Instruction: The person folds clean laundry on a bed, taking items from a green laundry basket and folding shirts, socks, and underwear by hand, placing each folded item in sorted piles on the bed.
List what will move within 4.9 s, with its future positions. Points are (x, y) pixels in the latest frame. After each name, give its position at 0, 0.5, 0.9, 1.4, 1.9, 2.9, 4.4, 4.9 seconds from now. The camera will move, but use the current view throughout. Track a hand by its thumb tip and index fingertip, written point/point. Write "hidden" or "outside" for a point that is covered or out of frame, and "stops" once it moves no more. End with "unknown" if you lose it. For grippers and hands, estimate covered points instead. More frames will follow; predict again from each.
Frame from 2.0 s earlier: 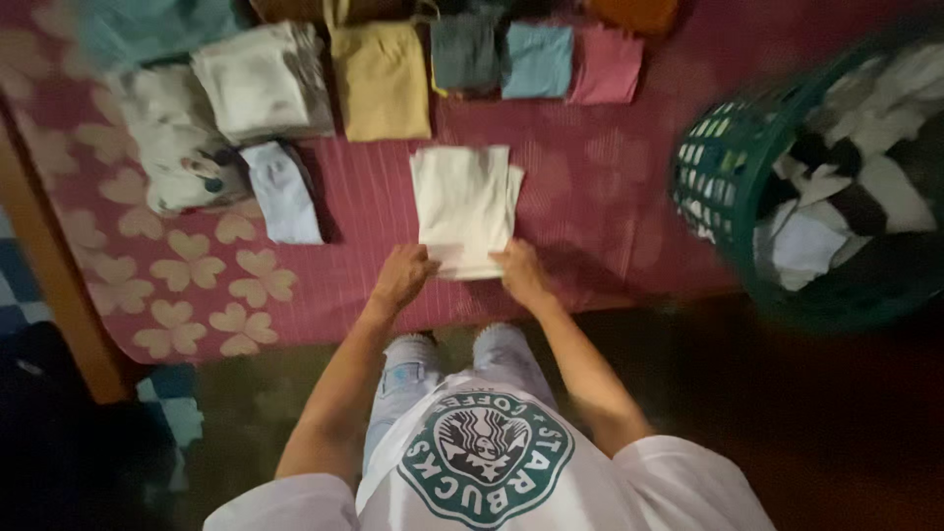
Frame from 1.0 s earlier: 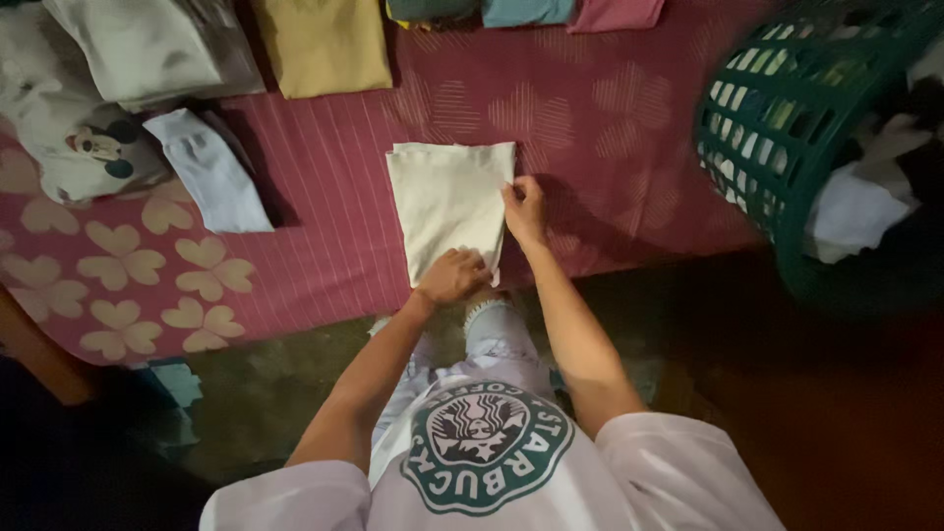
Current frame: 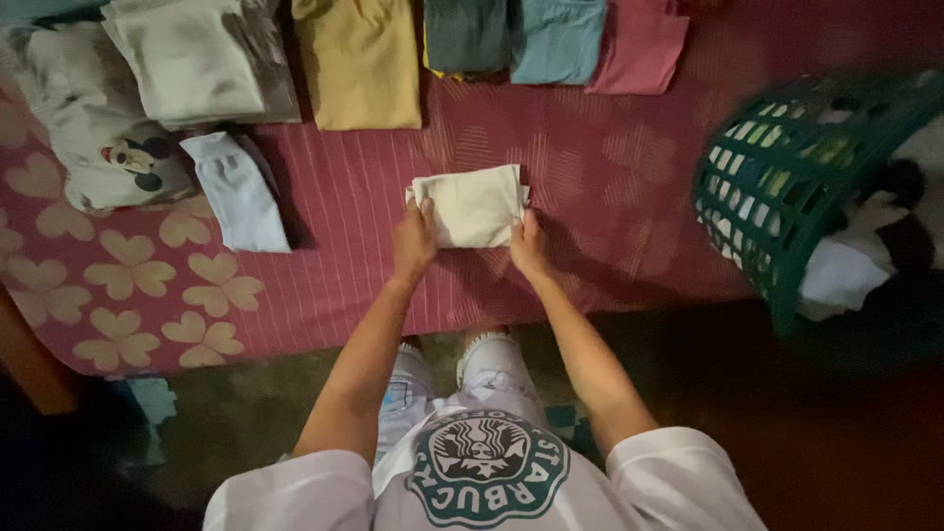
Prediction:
cream folded garment: (469, 207) (467, 197) (228, 18) outside outside stops
off-white sock with black sole: hidden hidden hidden hidden hidden (888, 171) (399, 309) (392, 209)
left hand: (428, 203)/(427, 207) (445, 192)/(418, 195) (152, 3)/(152, 21) outside (281, 76)/(183, 33) (757, 250)/(787, 213) (329, 180)/(405, 167) (449, 223)/(451, 162)
right hand: (516, 219)/(519, 218) (487, 198)/(507, 190) (318, 15)/(342, 31) outside (332, 108)/(358, 87) (866, 130)/(870, 125) (449, 268)/(496, 256) (438, 345)/(461, 278)

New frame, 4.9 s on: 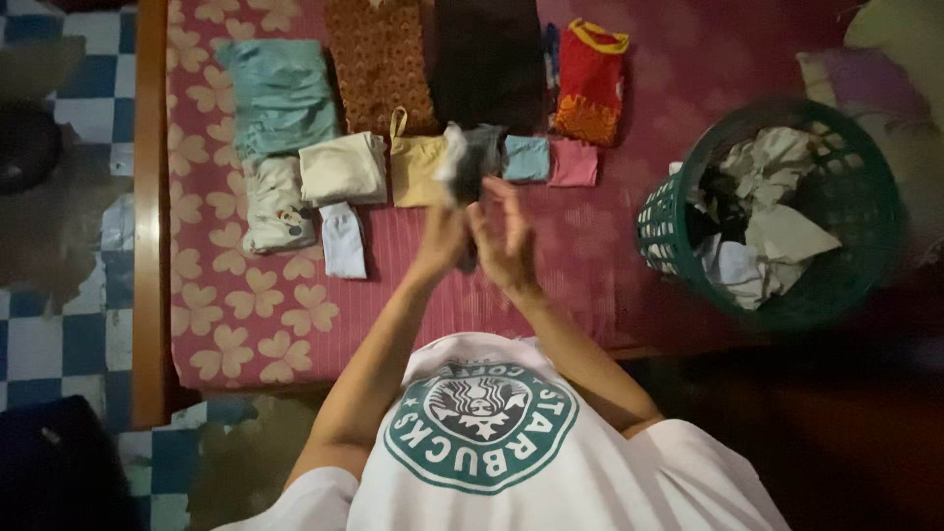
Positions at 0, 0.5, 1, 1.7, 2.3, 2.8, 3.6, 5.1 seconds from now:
off-white sock with black sole: (462, 177) (449, 223) (394, 232) (414, 211) (407, 244) (344, 233) (329, 241) (329, 241)
left hand: (482, 203)/(483, 185) (463, 240)/(464, 220) (381, 277)/(390, 261) (415, 217)/(421, 216) (422, 300)/(400, 267) (361, 268)/(327, 252) (379, 269)/(342, 242) (630, 267)/(626, 222)
right hand: (479, 205)/(488, 186) (488, 191)/(480, 187) (434, 210)/(415, 213) (462, 192)/(447, 192) (443, 228)/(428, 229) (368, 227)/(375, 222) (401, 314)/(397, 291) (778, 208)/(783, 205)

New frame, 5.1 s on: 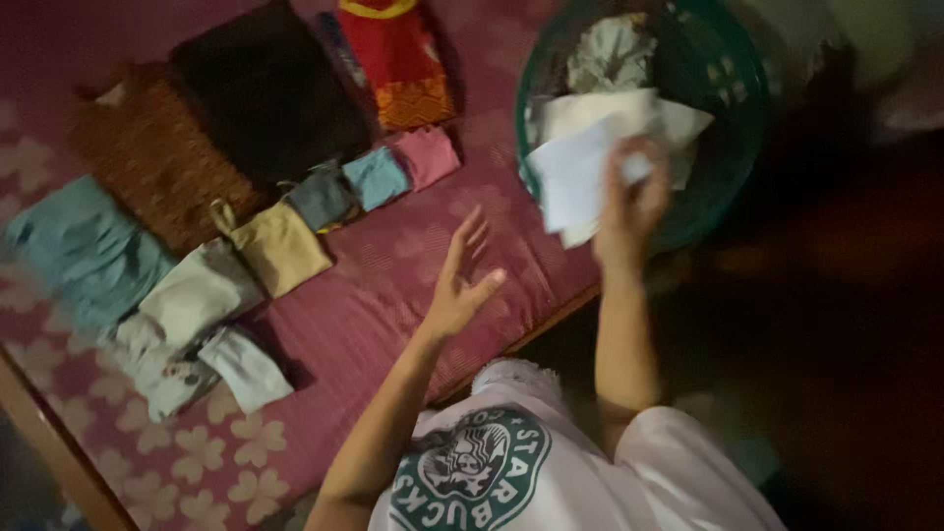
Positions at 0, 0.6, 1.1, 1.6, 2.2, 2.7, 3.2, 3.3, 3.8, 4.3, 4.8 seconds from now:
white sock with black sole: (572, 177) (323, 296) (309, 294) (271, 311) (272, 295) (303, 296) (310, 289) (312, 289) (295, 285) (305, 269) (289, 270)
white sock with black sole: hidden hidden hidden (159, 399) (111, 515) stops
crumpled white cloth: (612, 115) (382, 257) (589, 197) stops
left hand: (497, 278)/(478, 221) (290, 299)/(317, 274) (238, 302)/(305, 259) (198, 311)/(229, 285) (258, 299)/(284, 293) (274, 282)/(294, 275) (280, 276)/(255, 265) (275, 276)/(251, 265) (265, 277)/(215, 269) (304, 282)/(260, 265) (306, 283)/(264, 268)
right hand: (610, 155)/(619, 142) (422, 214)/(430, 228) (429, 233)/(432, 206) (268, 293)/(264, 290) (275, 311)/(278, 291) (305, 281)/(301, 266) (313, 280)/(311, 265) (310, 293)/(306, 269) (295, 288)/(293, 261) (331, 258)/(320, 223) (322, 228)/(319, 204)

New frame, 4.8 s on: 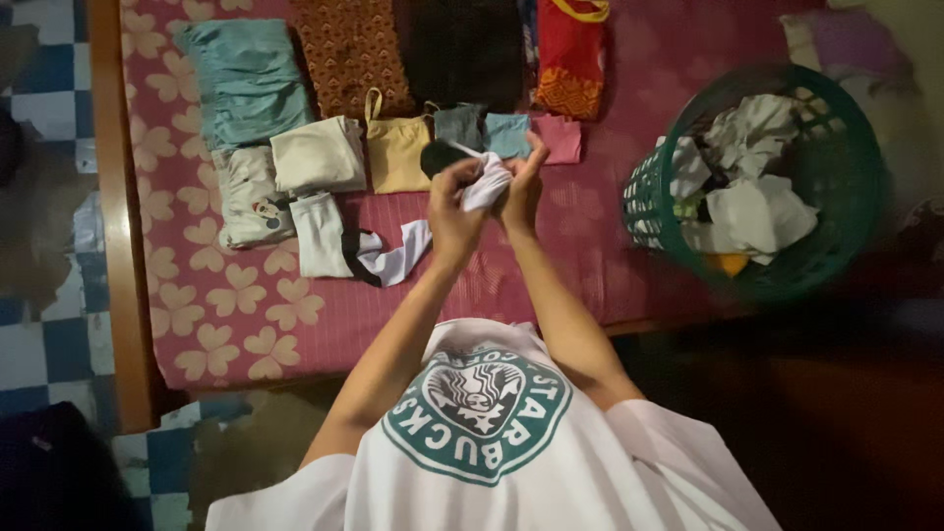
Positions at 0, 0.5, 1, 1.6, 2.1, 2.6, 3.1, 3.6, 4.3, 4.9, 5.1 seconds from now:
white sock with black sole: (475, 177) (484, 205) (485, 195) (470, 185) (467, 168) (456, 229) (468, 202) (450, 210) (456, 195) (457, 198) (487, 199)
left hand: (489, 192)/(470, 162) (471, 188)/(482, 179) (475, 217)/(500, 181) (481, 207)/(475, 193) (384, 168)/(431, 167) (462, 209)/(454, 196) (453, 181)/(459, 187) (433, 184)/(428, 175) (441, 175)/(431, 161) (444, 178)/(452, 160) (463, 207)/(476, 189)
right hand: (515, 158)/(522, 139) (496, 191)/(501, 173) (488, 171)/(479, 176) (521, 177)/(514, 178) (562, 159)/(593, 148) (471, 194)/(464, 195) (470, 200)/(476, 193) (457, 212)/(462, 190) (459, 209)/(477, 177) (461, 208)/(461, 188) (504, 168)/(501, 158)

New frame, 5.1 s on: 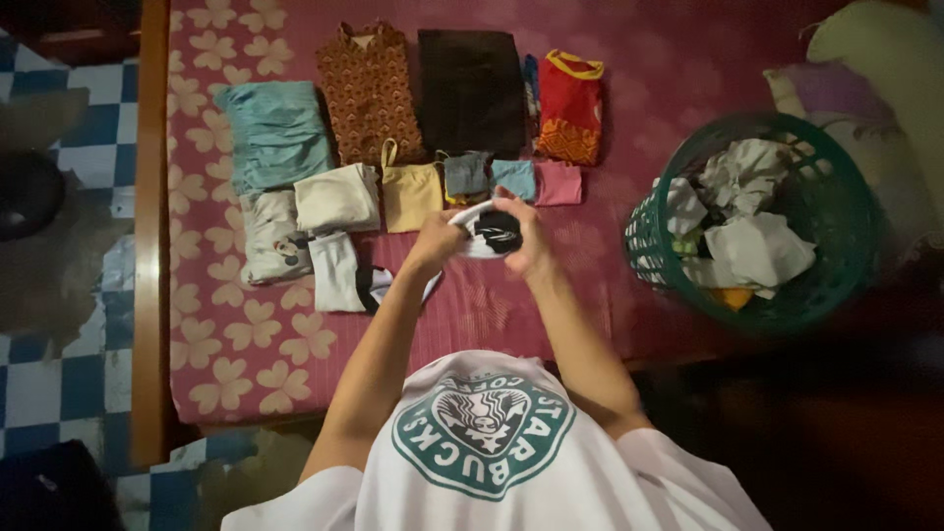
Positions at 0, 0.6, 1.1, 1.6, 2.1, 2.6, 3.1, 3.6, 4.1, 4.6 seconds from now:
white sock with black sole: (487, 230) (460, 219) (461, 230) (472, 226) (503, 194) (491, 184) (458, 262) (472, 241) (476, 234) (460, 215)
left hand: (465, 239)/(477, 222) (467, 225)/(479, 204) (450, 209)/(465, 206) (485, 237)/(490, 228) (403, 207)/(404, 215) (379, 221)/(392, 231) (471, 194)/(490, 196) (471, 200)/(479, 184) (473, 206)/(481, 189) (435, 178)/(447, 175)
right hand: (501, 200)/(497, 191) (490, 209)/(476, 210) (500, 200)/(497, 208) (506, 210)/(499, 207) (641, 135)/(634, 149) (592, 113)/(587, 123) (438, 357)/(441, 339) (476, 255)/(466, 240) (494, 193)/(506, 182) (495, 238)/(505, 232)

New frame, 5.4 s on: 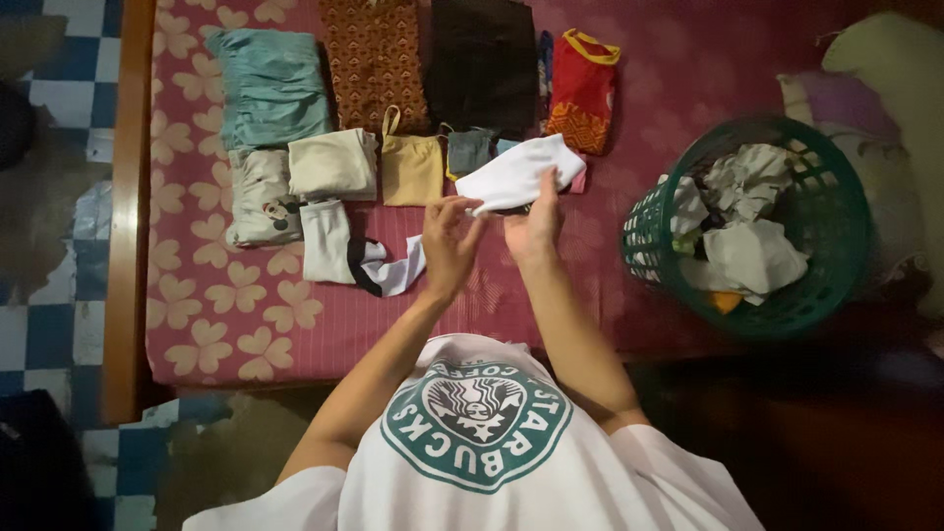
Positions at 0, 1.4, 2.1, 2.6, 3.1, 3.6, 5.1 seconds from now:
white sock with black sole: (516, 174) (422, 244) (320, 234) (316, 244) stops
white sock with black sole: (388, 270) (388, 270) (388, 270) (406, 277) (455, 252) (463, 208) (467, 215)
left hand: (490, 215)/(479, 201) (438, 292)/(438, 276) (360, 280)/(341, 258) (362, 279)/(347, 264) (432, 239)/(460, 246) (400, 182)/(405, 178) (467, 232)/(432, 175)
right hand: (555, 168)/(539, 159) (436, 226)/(437, 222) (356, 246)/(365, 240) (450, 302)/(467, 305) (472, 263)/(463, 268) (552, 263)/(559, 245) (475, 180)/(472, 165)

